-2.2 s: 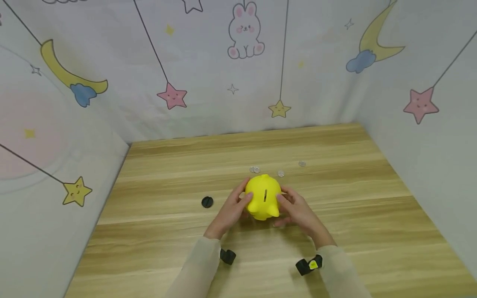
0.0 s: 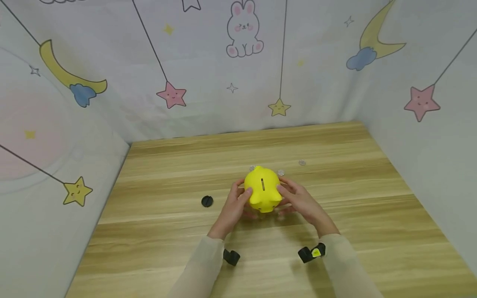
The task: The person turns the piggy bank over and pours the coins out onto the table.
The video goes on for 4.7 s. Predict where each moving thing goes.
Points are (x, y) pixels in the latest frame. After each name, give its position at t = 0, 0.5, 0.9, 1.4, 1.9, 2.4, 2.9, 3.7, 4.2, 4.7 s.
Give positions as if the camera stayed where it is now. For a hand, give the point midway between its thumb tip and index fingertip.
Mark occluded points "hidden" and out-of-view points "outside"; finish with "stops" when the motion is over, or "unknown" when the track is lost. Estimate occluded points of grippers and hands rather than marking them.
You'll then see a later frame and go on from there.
yellow piggy bank: (262, 189) (263, 191) (265, 205) (264, 193) (263, 191) (263, 190) (264, 190) (263, 200) (261, 191) (261, 192)
left hand: (246, 182) (247, 184) (245, 203) (245, 183) (245, 181) (245, 180) (246, 181) (246, 192) (242, 181) (244, 181)
right hand: (272, 181) (273, 182) (273, 202) (272, 183) (272, 182) (272, 181) (272, 181) (270, 189) (269, 182) (270, 181)

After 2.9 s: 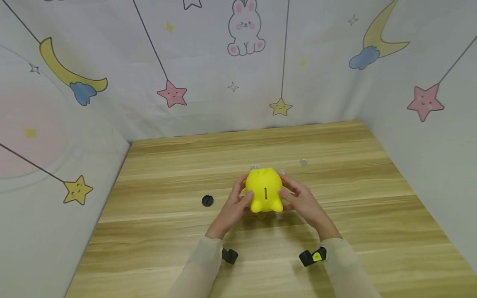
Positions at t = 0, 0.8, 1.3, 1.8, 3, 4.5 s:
yellow piggy bank: (265, 190) (264, 200) (262, 191) (262, 192) (262, 185) (264, 185)
left hand: (247, 181) (247, 192) (243, 181) (244, 180) (244, 176) unknown

